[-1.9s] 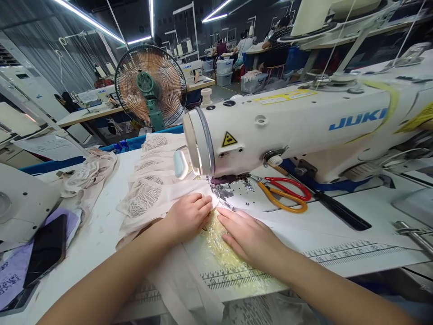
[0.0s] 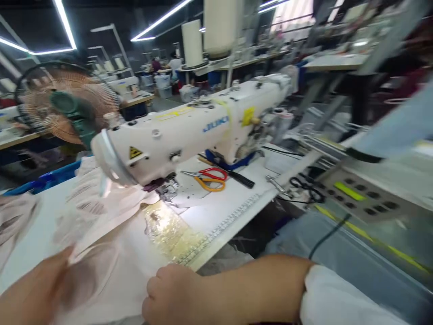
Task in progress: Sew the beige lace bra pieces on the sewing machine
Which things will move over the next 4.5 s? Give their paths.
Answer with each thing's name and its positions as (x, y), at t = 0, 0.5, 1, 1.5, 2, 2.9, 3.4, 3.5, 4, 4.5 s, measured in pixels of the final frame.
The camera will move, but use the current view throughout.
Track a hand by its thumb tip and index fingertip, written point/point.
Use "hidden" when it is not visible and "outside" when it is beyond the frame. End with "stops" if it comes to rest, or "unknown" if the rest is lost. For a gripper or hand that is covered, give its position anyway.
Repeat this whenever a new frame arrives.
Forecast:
beige lace bra piece: (105, 242) (108, 235) (118, 230) (120, 235) (96, 253) (116, 249) (103, 236) (100, 237) (99, 240) (104, 236)
right hand: (156, 314)/(160, 310) (176, 234)/(174, 239) (172, 230)/(166, 226) (166, 231)/(162, 230) (173, 223)/(168, 230) (172, 233)/(165, 230) (162, 236)/(155, 228) (162, 237)/(154, 228) (173, 236)/(169, 237) (175, 235)/(168, 233)

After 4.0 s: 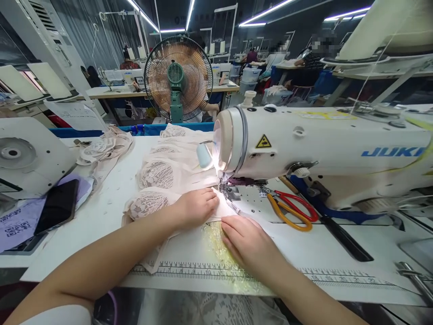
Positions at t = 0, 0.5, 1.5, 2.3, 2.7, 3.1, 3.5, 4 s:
left hand: (216, 210)/(219, 203) (220, 209)/(220, 197) (221, 212)/(220, 200) (222, 213)/(222, 201) (221, 210)/(221, 197) (221, 215)/(218, 218) (216, 216)/(225, 213) (216, 211)/(227, 212)
right hand: (228, 234)/(220, 229) (229, 233)/(220, 225) (232, 230)/(223, 221) (234, 229)/(224, 223) (234, 228)/(224, 223) (235, 225)/(225, 215) (234, 227)/(224, 221) (236, 226)/(225, 220)

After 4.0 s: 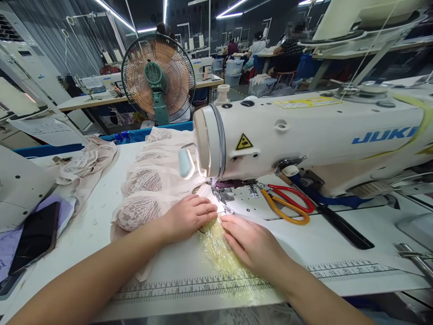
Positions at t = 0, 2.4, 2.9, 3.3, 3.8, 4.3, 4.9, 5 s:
beige lace bra piece: (153, 197) (155, 177) stops
beige lace bra piece: hidden outside (178, 260) (163, 229) (155, 231) stops
left hand: (209, 219)/(220, 217) outside unknown

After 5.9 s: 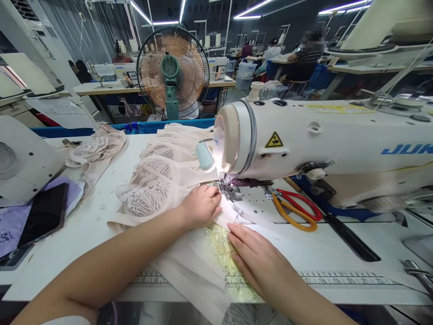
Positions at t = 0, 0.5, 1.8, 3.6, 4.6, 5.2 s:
beige lace bra piece: (162, 217) (163, 216) (171, 211) (166, 208) (168, 208) (164, 213)
left hand: (221, 209)/(219, 201) (219, 210)/(220, 202) (222, 211)/(220, 201) (208, 213)/(219, 214) (204, 203)/(212, 201) (191, 203)/(198, 196)
right hand: (236, 252)/(226, 238) (236, 254)/(225, 240) (238, 259)/(227, 240) (236, 256)/(225, 237) (233, 254)/(223, 238) (199, 301)/(185, 276)

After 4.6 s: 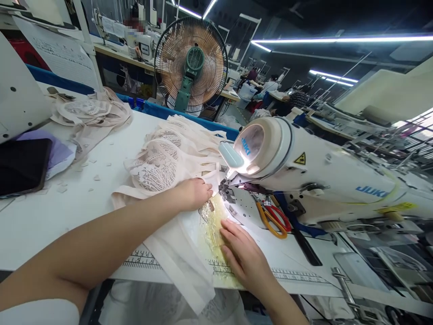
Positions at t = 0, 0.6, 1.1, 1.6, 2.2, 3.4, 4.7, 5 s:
beige lace bra piece: (166, 194) (166, 198) (172, 208) (172, 197) (176, 193) (178, 185) stops
left hand: (203, 197)/(210, 197) (191, 194)/(198, 190) (149, 204)/(162, 180) (161, 167)/(159, 168) (215, 169)/(211, 169) (214, 210)/(219, 199) (218, 210)/(220, 195) (218, 211)/(220, 195)
right hand: (225, 246)/(218, 231) (191, 283)/(182, 259) (248, 279)/(231, 289) (230, 214)/(226, 218) (202, 227)/(203, 208) (224, 244)/(218, 226) (228, 238)/(222, 225) (231, 236)/(223, 223)

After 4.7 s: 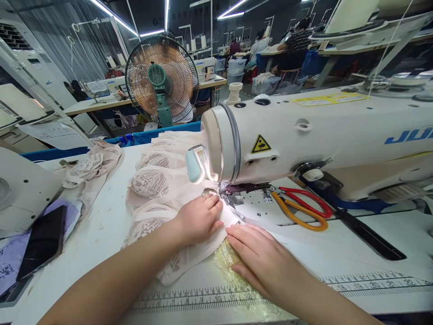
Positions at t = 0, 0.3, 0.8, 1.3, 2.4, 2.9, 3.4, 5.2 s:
beige lace bra piece: (166, 210) (165, 210) (166, 208) (165, 206) (165, 196) (160, 200) (146, 197) (150, 193)
beige lace bra piece: outside outside outside outside outside outside outside (205, 298)
left hand: (223, 223)/(222, 204) (223, 224)/(222, 203) (222, 225)/(224, 207) (221, 221)/(223, 204) (213, 218)/(220, 215) (188, 223)/(191, 220) (162, 234)/(161, 216) (157, 306)/(174, 267)
right hand: (236, 258)/(226, 242) (238, 256)/(227, 240) (239, 254)/(229, 239) (237, 251)/(226, 233) (236, 250)/(226, 230) (254, 305)/(240, 276) (274, 318)/(266, 290) outside/(303, 322)

